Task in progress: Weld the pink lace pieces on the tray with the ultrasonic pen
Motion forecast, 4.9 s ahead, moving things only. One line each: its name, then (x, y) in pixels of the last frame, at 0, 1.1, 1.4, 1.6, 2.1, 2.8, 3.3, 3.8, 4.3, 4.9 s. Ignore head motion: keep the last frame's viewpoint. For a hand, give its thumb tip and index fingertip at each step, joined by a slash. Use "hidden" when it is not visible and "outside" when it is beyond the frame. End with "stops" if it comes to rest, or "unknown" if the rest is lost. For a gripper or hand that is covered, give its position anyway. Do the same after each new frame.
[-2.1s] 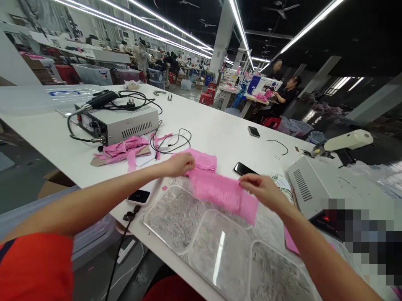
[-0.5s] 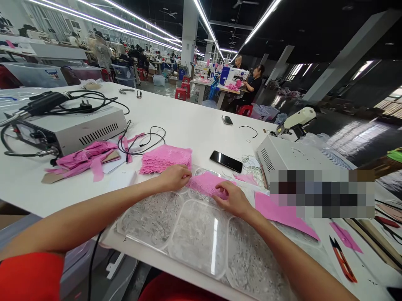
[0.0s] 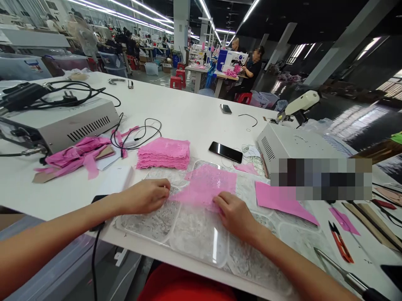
pink lace piece: (206, 187) (201, 204) stops
pink lace piece: (207, 186) (214, 171) (254, 182) (260, 226) (256, 227) (256, 224) (259, 227) (255, 226) stops
left hand: (163, 198)/(163, 205) (228, 188)/(209, 186) (232, 191)/(228, 192) (236, 234)/(232, 232) (280, 267)/(288, 265) (302, 269)/(302, 271) (302, 276)/(305, 276) (299, 277)/(302, 276) (297, 276)/(300, 274) (295, 279)/(297, 277)
right hand: (225, 209)/(215, 207) (220, 154)/(218, 157) (281, 182)/(281, 185) (298, 242)/(297, 248) (308, 274)/(298, 266) (319, 280)/(314, 282) (312, 271)/(303, 269) (308, 271)/(306, 277) (310, 270)/(307, 275) (321, 277)/(312, 275)

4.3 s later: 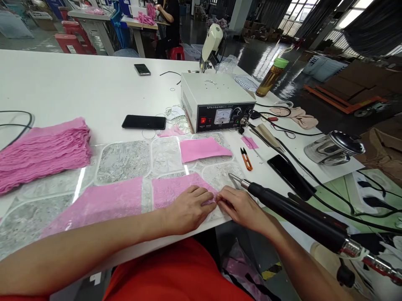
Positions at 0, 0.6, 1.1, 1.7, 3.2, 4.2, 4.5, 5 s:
pink lace piece: (177, 189) (179, 189) (179, 189) (179, 189) (179, 188) (178, 188) (178, 188) (188, 194)
left hand: (211, 211)/(215, 206) (211, 213)/(214, 210) (211, 213)/(212, 210) (211, 214)/(212, 211) (210, 212)/(212, 209) (216, 200)/(217, 203) (216, 201)/(222, 198) (189, 212)/(200, 201)
right hand: (220, 200)/(219, 204) (224, 201)/(219, 204) (222, 202)/(222, 208) (221, 202)/(220, 206) (222, 201)/(221, 205) (225, 202)/(223, 205) (235, 210)/(235, 218) (229, 207)/(221, 202)

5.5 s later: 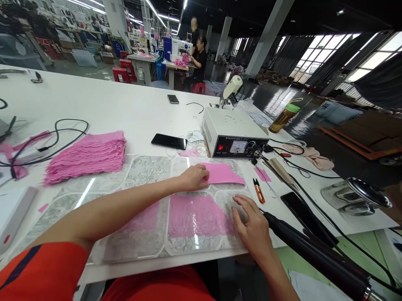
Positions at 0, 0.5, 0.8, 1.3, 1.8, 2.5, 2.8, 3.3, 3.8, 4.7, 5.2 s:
pink mesh fabric piece: (221, 174) (215, 172) (213, 173) (215, 177) (201, 212) (196, 205) (196, 204) (196, 205) (201, 219) (177, 227) (177, 227)
pink mesh fabric piece: (221, 173) (215, 171) (213, 172) (215, 176) (200, 212) (194, 204) (194, 203) (195, 203) (183, 202) (142, 207) (126, 216)
left hand: (206, 184)/(206, 182) (204, 176)/(201, 179) (204, 174)/(201, 178) (197, 185)/(193, 191) (184, 227)/(179, 234) (232, 230)/(228, 223) (231, 222)/(229, 227) (228, 216)/(229, 223) (170, 178)/(170, 183) (122, 190)/(118, 194) (86, 222)/(90, 227)
right hand: (236, 208)/(232, 199) (221, 178)/(219, 175) (217, 177)/(215, 176) (227, 189)/(223, 189) (231, 224)/(224, 219) (241, 223)/(234, 219) (239, 223)/(233, 218) (239, 229)/(233, 223) (220, 229)/(214, 224) (167, 214)/(167, 221) (151, 227)/(151, 237)

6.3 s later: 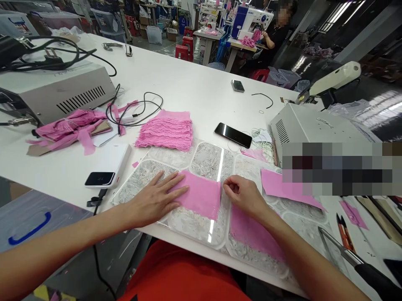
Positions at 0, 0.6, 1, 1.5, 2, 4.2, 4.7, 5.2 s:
pink mesh fabric piece: (198, 194) (198, 194) (197, 193) (198, 194) (188, 179) stops
black ultrasonic welding pen: (377, 281) (377, 281) (377, 281) (377, 281) (377, 281) (377, 281) outside hidden
left hand: (177, 203)/(189, 189) (177, 202)/(189, 189) (177, 202)/(190, 189) (182, 206)/(196, 192) (202, 207)/(219, 201) (285, 257)/(305, 260) (286, 260)/(308, 264) (290, 258)/(306, 259)
right hand: (226, 186)/(224, 190) (221, 185)/(221, 189) (223, 183)/(221, 186) (228, 193)/(218, 192) (226, 233)/(214, 223) outside outside outside

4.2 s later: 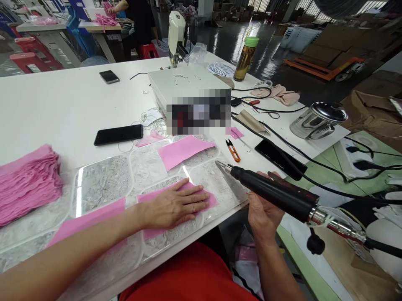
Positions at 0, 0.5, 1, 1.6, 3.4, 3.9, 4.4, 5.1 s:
black ultrasonic welding pen: (276, 193) (277, 192) (278, 189) (308, 212) (222, 215) (227, 217) (232, 219) (181, 245)
left hand: (196, 219)/(211, 205) (197, 220)/(213, 207) (197, 217)/(211, 204) (197, 217)/(212, 206) (132, 244)/(157, 232) (135, 250)/(151, 241) (134, 244)/(158, 231) (135, 243)/(159, 231)
right hand: (248, 193)/(269, 175) (252, 187)/(273, 168) (258, 184)/(272, 164) (296, 203)/(282, 192) (236, 218)/(216, 197) unknown

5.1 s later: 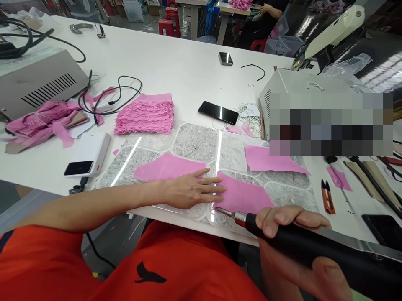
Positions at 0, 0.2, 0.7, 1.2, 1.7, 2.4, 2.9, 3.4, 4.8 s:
black ultrasonic welding pen: (317, 247) (312, 244) (310, 245) (284, 232) (265, 221) (259, 218) (231, 205) (151, 178) (127, 180)
left hand: (202, 197)/(223, 204) (204, 198)/(221, 204) (205, 199)/(222, 205) (176, 193)/(191, 189) (175, 199)/(189, 192) (175, 202)/(190, 192) (138, 177)/(156, 171) (120, 175)/(142, 175) (120, 176)/(141, 181)
right hand: (325, 261)/(304, 224) (317, 255)/(296, 219) (302, 244)/(292, 225) (294, 246)/(280, 215) (265, 225)/(255, 199) (252, 216)/(248, 201) (244, 208)/(240, 189) (148, 173)/(146, 160) (124, 175)/(124, 161)

